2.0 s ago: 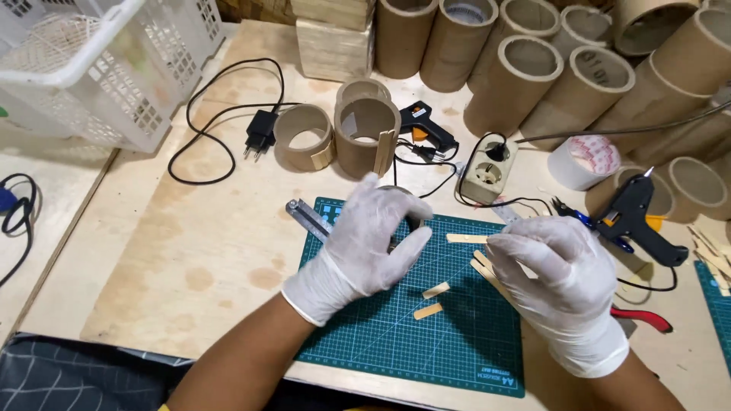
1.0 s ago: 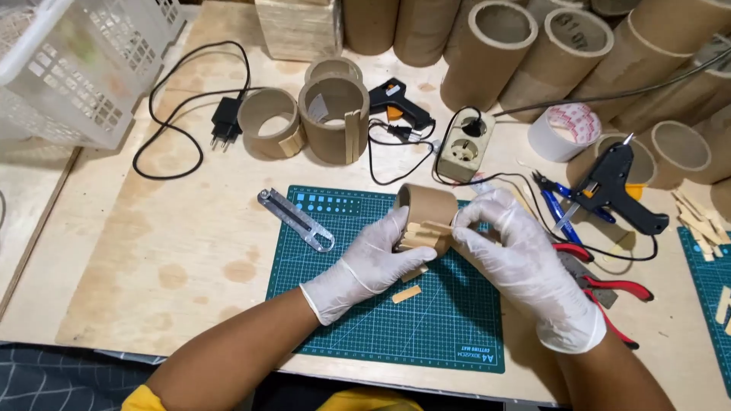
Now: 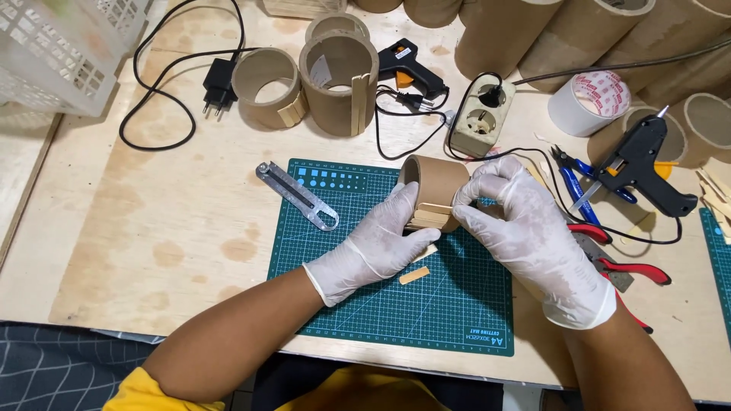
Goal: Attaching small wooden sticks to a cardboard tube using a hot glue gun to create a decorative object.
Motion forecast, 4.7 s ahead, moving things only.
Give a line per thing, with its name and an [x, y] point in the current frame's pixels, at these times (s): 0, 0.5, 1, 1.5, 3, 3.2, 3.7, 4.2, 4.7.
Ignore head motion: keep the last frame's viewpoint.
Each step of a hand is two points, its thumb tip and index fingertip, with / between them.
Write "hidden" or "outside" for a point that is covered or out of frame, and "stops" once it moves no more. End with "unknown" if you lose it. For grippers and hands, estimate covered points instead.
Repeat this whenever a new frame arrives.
short cardboard tube with glued sticks: [435, 192] [435, 195] [433, 195] [430, 193] [434, 194] [439, 195] [428, 187] [406, 168] [412, 173]
small wooden stick: [435, 207] [440, 214] [437, 212] [427, 209] [430, 204] [433, 208] [427, 196] [399, 175] [406, 191]
left hand: [444, 233]/[436, 195] [428, 213]/[432, 194] [424, 217]/[426, 190] [417, 218]/[423, 190] [421, 211]/[436, 174] [427, 216]/[445, 174] [435, 207]/[446, 181] [405, 176]/[416, 143] [408, 195]/[412, 156]
right hand: [454, 209]/[458, 205] [460, 211]/[461, 206] [456, 213]/[456, 206] [451, 208]/[444, 205] [437, 212]/[464, 147] [436, 216]/[463, 143] [446, 220]/[469, 145] [715, 166]/[730, 145] [632, 195]/[661, 144]

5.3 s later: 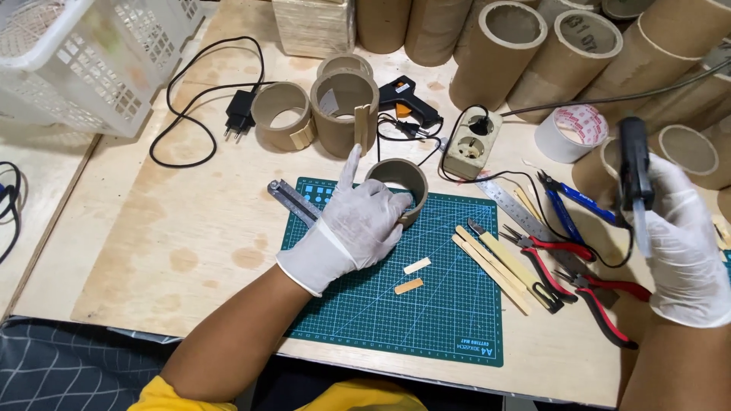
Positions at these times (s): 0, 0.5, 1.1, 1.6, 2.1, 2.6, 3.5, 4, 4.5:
large black hot glue gun: [635, 166] [580, 211] [541, 235] [520, 250] [515, 250] [513, 250] [527, 260] [525, 263] [526, 267]
small pale wooden stick: [417, 266] [422, 262] [438, 268] [445, 242] [444, 250] [449, 257] [449, 252] stops
left hand: [402, 229]/[403, 203] [408, 272]/[408, 264] [434, 272]/[436, 267] [444, 262]/[457, 221] [443, 278]/[453, 224] stops
right hand: [618, 202]/[624, 158] [566, 223]/[542, 221] [550, 272]/[503, 226] [521, 280]/[488, 250] [512, 284]/[482, 252] [497, 273]/[480, 270] [502, 285]/[501, 274] [498, 284]/[510, 284] [503, 283]/[514, 288]

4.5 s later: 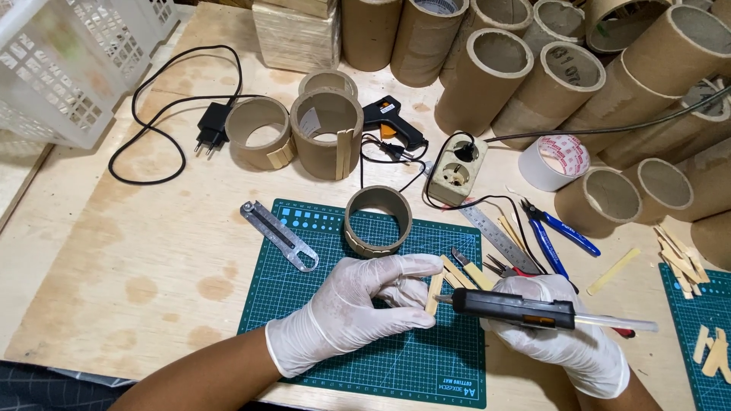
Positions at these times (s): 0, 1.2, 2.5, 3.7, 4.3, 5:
short cardboard tube with glued sticks: [378, 221] [378, 221] [378, 221] [379, 218] [428, 270] [426, 270]
large black hot glue gun: [514, 308] [602, 249] [594, 236] stops
small pale wooden stick: [434, 293] [428, 281] [434, 297] [448, 271] [447, 261] [427, 277]
left hand: [430, 326]/[439, 266] [425, 308]/[431, 251] [428, 328]/[439, 261] [384, 260]/[381, 237] [429, 289]/[435, 251] [432, 299]/[436, 249]
right hand: [487, 318]/[499, 324] [565, 273]/[571, 235] [476, 297]/[480, 294] [465, 271]/[461, 268] [464, 272]/[463, 277] [454, 278]/[453, 291]

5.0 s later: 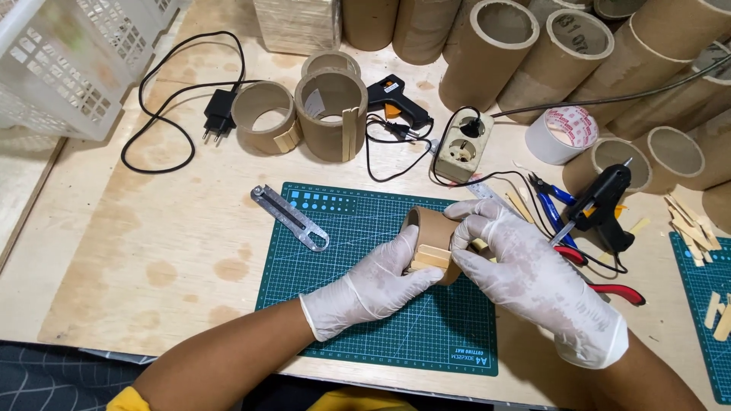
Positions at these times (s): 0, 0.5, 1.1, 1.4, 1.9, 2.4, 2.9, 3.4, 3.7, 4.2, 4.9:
short cardboard tube with glued sticks: [433, 244] [431, 248] [428, 246] [426, 245] [426, 245] [425, 244] [426, 242] [426, 234] [424, 234] [422, 225] [414, 219]
small pale wooden stick: [434, 251] [438, 257] [433, 254] [425, 250] [421, 248] [420, 248] [422, 245] [416, 239] [414, 239] [414, 233] [399, 204]
left hand: [440, 271]/[442, 224] [416, 283]/[425, 253] [418, 246]/[431, 228] [415, 242]/[427, 226] [411, 246]/[433, 226] [412, 245]/[431, 224] [421, 268]/[440, 226] [429, 257]/[446, 214] [428, 255]/[444, 216] [420, 256]/[442, 202] [382, 206]/[416, 189]
right hand: [460, 251]/[460, 263] [456, 251]/[458, 260] [452, 256]/[447, 252] [441, 258]/[434, 248] [442, 258]/[432, 246] [443, 259]/[432, 243] [449, 247]/[429, 231] [449, 255]/[427, 236] [450, 252]/[426, 235] [450, 250]/[434, 226] [453, 240]/[429, 201]

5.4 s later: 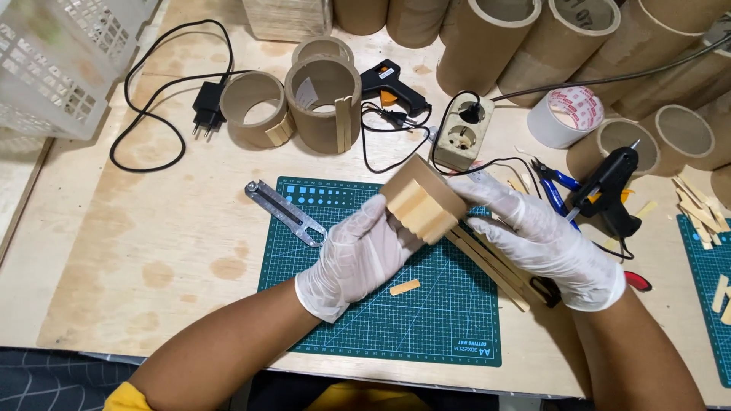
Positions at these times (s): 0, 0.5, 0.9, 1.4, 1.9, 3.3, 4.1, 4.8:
short cardboard tube with glued sticks: [424, 200] [372, 155] [382, 183] [397, 224] [386, 214] [406, 207] [384, 135] [384, 135]
small pale wooden stick: [403, 195] [346, 159] [365, 178] hidden hidden hidden hidden hidden
small tan wooden stick: [404, 287] [398, 288] [417, 290] [453, 295] [472, 254] [452, 203] [429, 242] [389, 209]
left hand: [377, 194]/[414, 177] [319, 165]/[362, 136] [363, 194]/[381, 156] [407, 244]/[421, 218] [407, 253]/[395, 244] [403, 206]/[392, 205] [430, 249]/[435, 222] [395, 209]/[395, 196]
right hand: [472, 223]/[452, 183] [414, 297]/[400, 286] [401, 302]/[406, 301] [471, 298]/[459, 297] [473, 241]/[472, 242] [475, 209]/[475, 208] [443, 262]/[446, 252] [637, 201]/[656, 172]

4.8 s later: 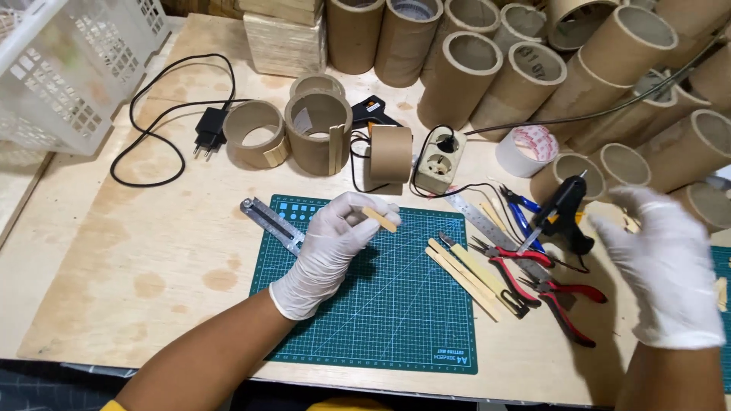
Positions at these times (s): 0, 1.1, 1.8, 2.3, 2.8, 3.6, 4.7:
large black hot glue gun: [563, 212] [489, 246] [483, 257] [480, 260] [478, 259] [480, 261] [478, 272]
small tan wooden stick: [379, 219] [395, 239] [395, 242] stops
left hand: [385, 219]/[385, 208] [393, 247]/[393, 230] [399, 251]/[397, 232] [399, 253]/[398, 236] stops
right hand: [587, 219]/[601, 196] [480, 272]/[469, 232] [491, 270]/[460, 259] [474, 282]/[458, 253] [472, 283]/[457, 253] [475, 284]/[463, 250] [457, 295]/[461, 279]

